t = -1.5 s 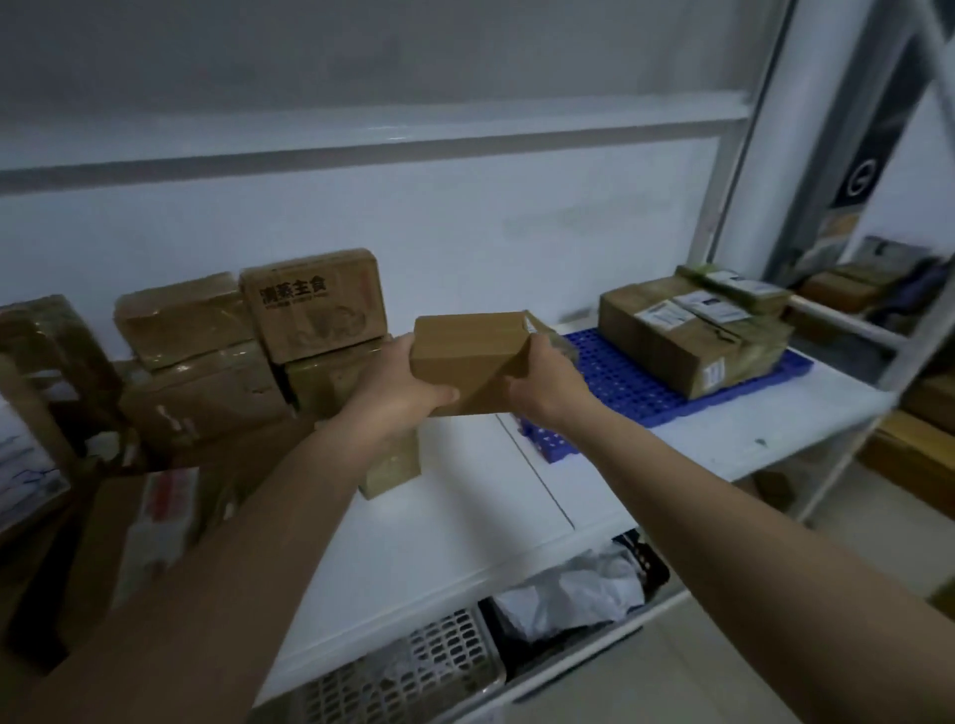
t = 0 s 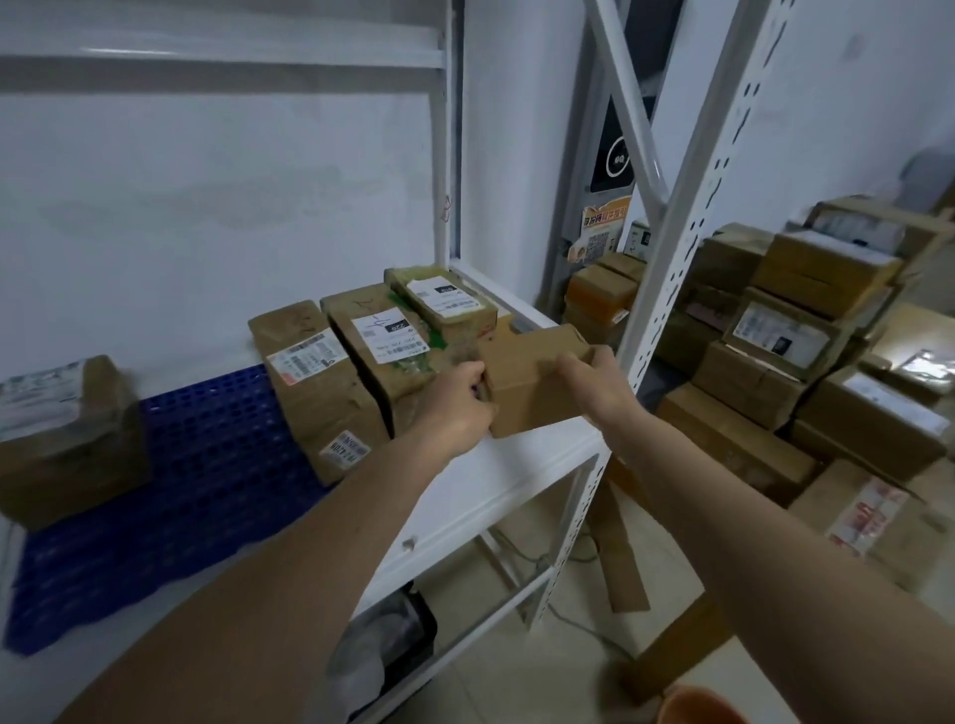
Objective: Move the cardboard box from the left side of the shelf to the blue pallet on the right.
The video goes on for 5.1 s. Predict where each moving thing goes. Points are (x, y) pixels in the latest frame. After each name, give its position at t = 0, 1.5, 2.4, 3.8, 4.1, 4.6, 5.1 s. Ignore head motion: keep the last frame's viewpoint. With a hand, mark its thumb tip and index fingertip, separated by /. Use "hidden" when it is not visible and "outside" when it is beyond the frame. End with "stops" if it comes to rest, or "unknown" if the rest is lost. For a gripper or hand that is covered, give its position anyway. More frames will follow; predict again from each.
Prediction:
plain brown cardboard box: (533, 378) (496, 360) (489, 362) stops
left hand: (489, 409)/(502, 385) (448, 371)/(440, 329) (447, 376)/(437, 336) (475, 388)/(447, 311) (465, 388)/(440, 311) (442, 346)/(402, 305) (242, 490)/(191, 475)
right hand: (557, 352)/(577, 349) (506, 338)/(510, 344) (501, 341)/(502, 346) (483, 347)/(488, 319) (477, 347)/(474, 317) (454, 334)/(448, 292) (296, 453)/(261, 410)

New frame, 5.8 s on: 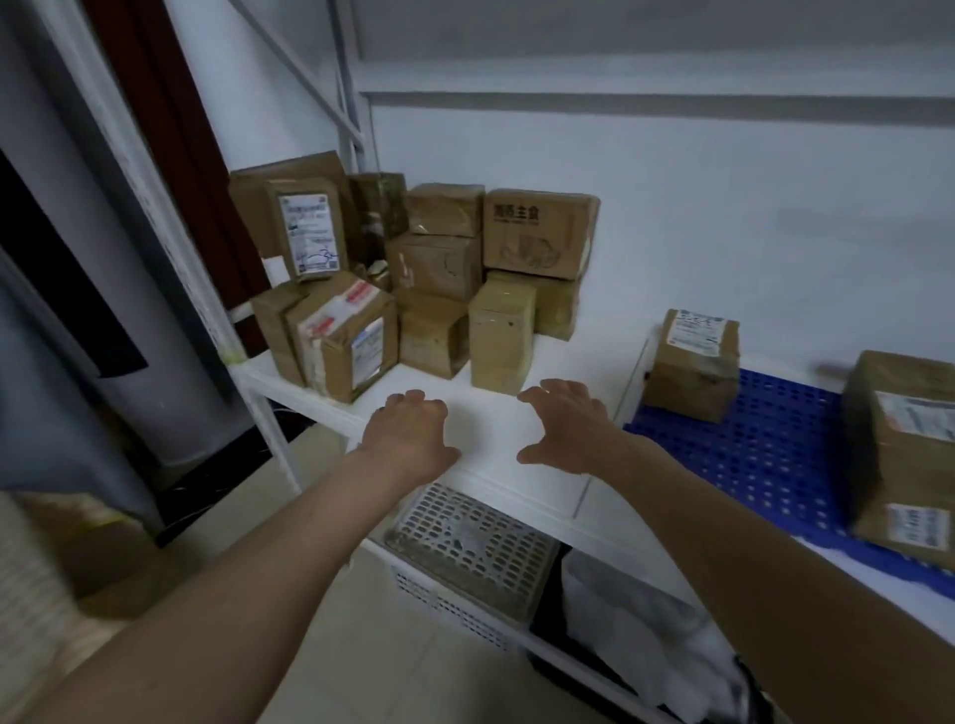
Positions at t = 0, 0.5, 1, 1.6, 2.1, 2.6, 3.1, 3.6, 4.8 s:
yellowish taped box with handwritten numbers: (501, 334) (501, 334) (501, 334) (501, 334) (500, 337) (500, 323) (500, 328) (599, 379) (709, 428)
left hand: (462, 448)/(442, 408) (386, 428)/(376, 396) (383, 326)/(382, 309) (467, 290)/(465, 279) (493, 294)/(486, 290) (478, 300)/(484, 308) (455, 299)/(479, 316) (556, 323)/(583, 362) (663, 378)/(678, 402)
right hand: (514, 453)/(518, 389) (414, 430)/(422, 376) (385, 349)/(394, 312) (476, 291)/(487, 276) (501, 312)/(524, 306) (472, 343)/(476, 305) (530, 312)/(552, 330) (659, 373)/(665, 393) (790, 430)/(792, 447)

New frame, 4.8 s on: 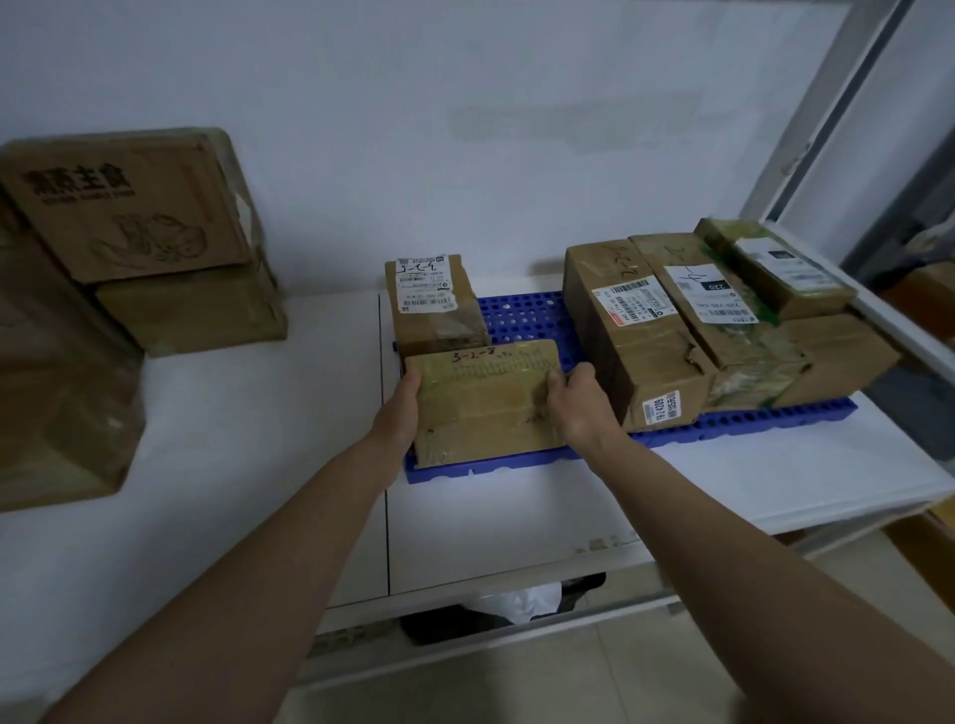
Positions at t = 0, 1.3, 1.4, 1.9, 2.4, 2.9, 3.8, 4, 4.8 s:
small box with white label marked 4-3 in blue: outside outside outside outside outside outside outside outside (362, 277)
left hand: (415, 362)/(442, 377) outside outside outside outside outside outside outside (303, 277)/(315, 243)
right hand: (553, 368)/(559, 383) outside outside outside outside outside outside outside (432, 262)/(404, 283)

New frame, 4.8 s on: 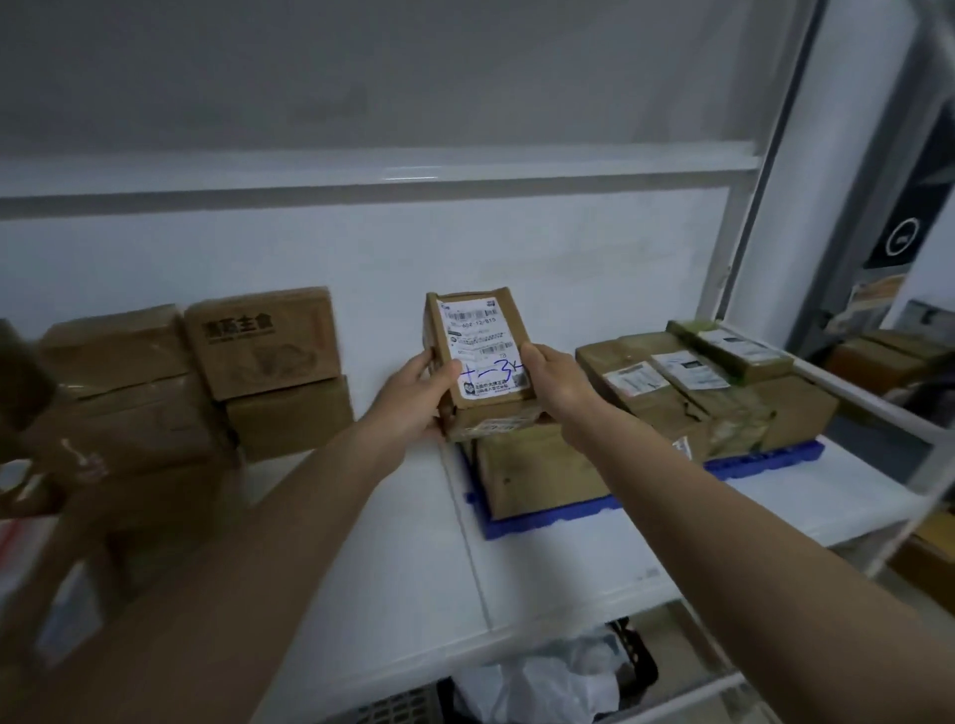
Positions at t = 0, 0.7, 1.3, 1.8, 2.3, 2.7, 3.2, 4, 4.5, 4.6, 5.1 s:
small box with white label marked 4-3 in blue: (482, 360) (565, 356) (560, 380) (559, 381) (556, 377) (563, 377) (572, 374) (572, 385) stops
small taped box with white label and black handwriting: (475, 397) (475, 397) (475, 397) (475, 397) (490, 395) (504, 392) stops
left hand: (458, 359)/(455, 342) (545, 351)/(539, 358) (532, 386)/(531, 376) (535, 364)/(523, 355) (537, 394)/(492, 375) (542, 391)/(508, 375) (539, 397)/(516, 376) (398, 428)/(365, 422) (305, 479)/(275, 483) (271, 503)/(248, 512) (20, 527)/(26, 538)
right hand: (527, 346)/(506, 362) (583, 349)/(577, 351) (578, 378)/(572, 373) (564, 387)/(563, 380) (535, 398)/(547, 380) (549, 388)/(552, 388) (558, 393)/(555, 390) (444, 399)/(429, 391) (335, 458)/(325, 433) (303, 480)/(295, 453) (75, 542)/(64, 527)

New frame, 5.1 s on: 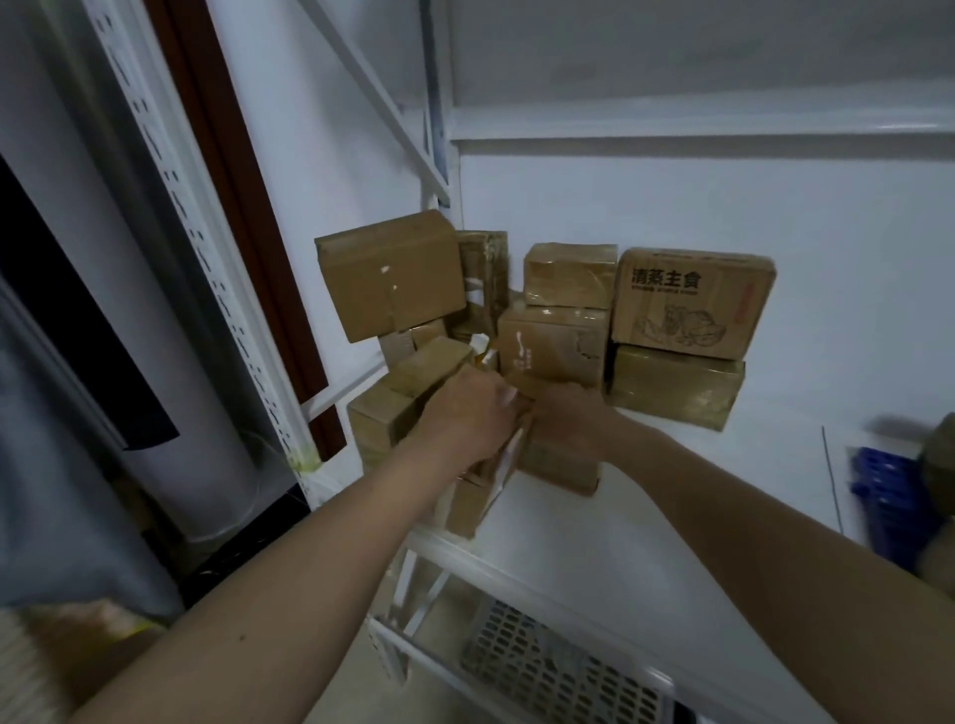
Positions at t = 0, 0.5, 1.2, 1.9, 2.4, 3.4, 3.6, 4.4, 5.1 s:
flat cardboard box with yellow and white label: (403, 400) (410, 398) (423, 318) (591, 285) (789, 376) outside outside outside outside
left hand: (514, 392)/(508, 400) (417, 412)/(396, 373) (400, 329)/(390, 272) (529, 273)/(529, 275) (707, 359)/(702, 370) outside outside outside outside
right hand: (531, 418)/(521, 402) (464, 400)/(466, 371) (461, 356)/(461, 374) (655, 315)/(677, 319) (887, 378)/(894, 378) outside outside outside outside

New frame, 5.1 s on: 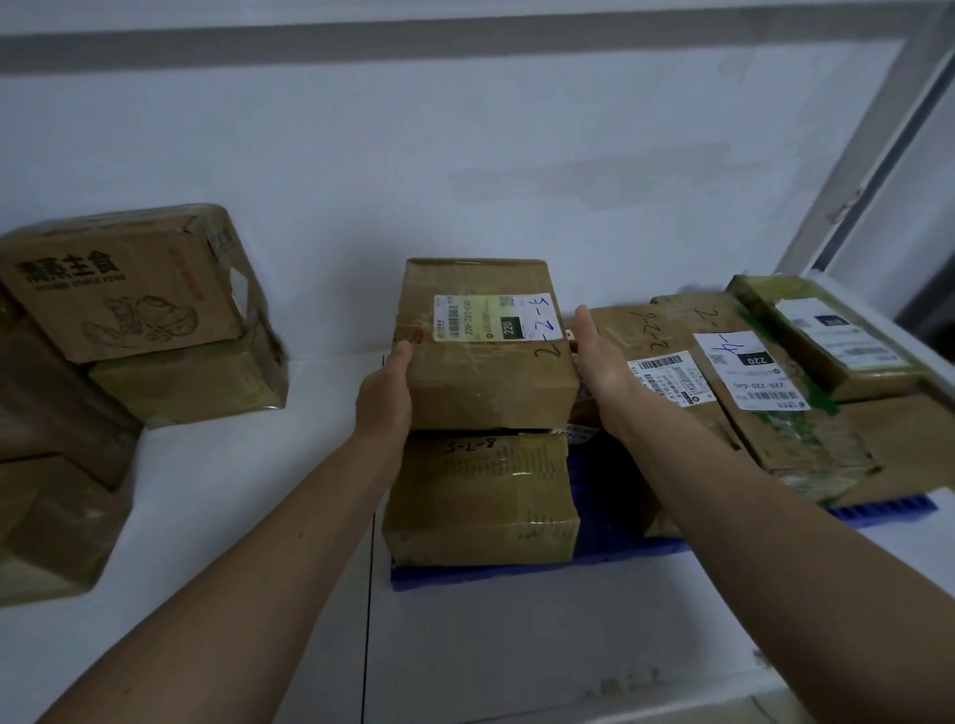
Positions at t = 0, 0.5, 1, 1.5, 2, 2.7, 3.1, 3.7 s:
left hand: (404, 341)/(420, 358) (399, 347)/(420, 367) (395, 347)/(412, 366) (393, 354)/(404, 374) (412, 347)/(426, 361) (354, 340)/(373, 385) (373, 362)/(423, 389) (365, 387)/(430, 408)
right hand: (579, 307)/(542, 348) (555, 310)/(542, 347) (542, 300)/(542, 342) (517, 316)/(511, 344) (509, 322)/(512, 335) (525, 312)/(514, 337) (547, 315)/(518, 336) (566, 346)/(536, 372)

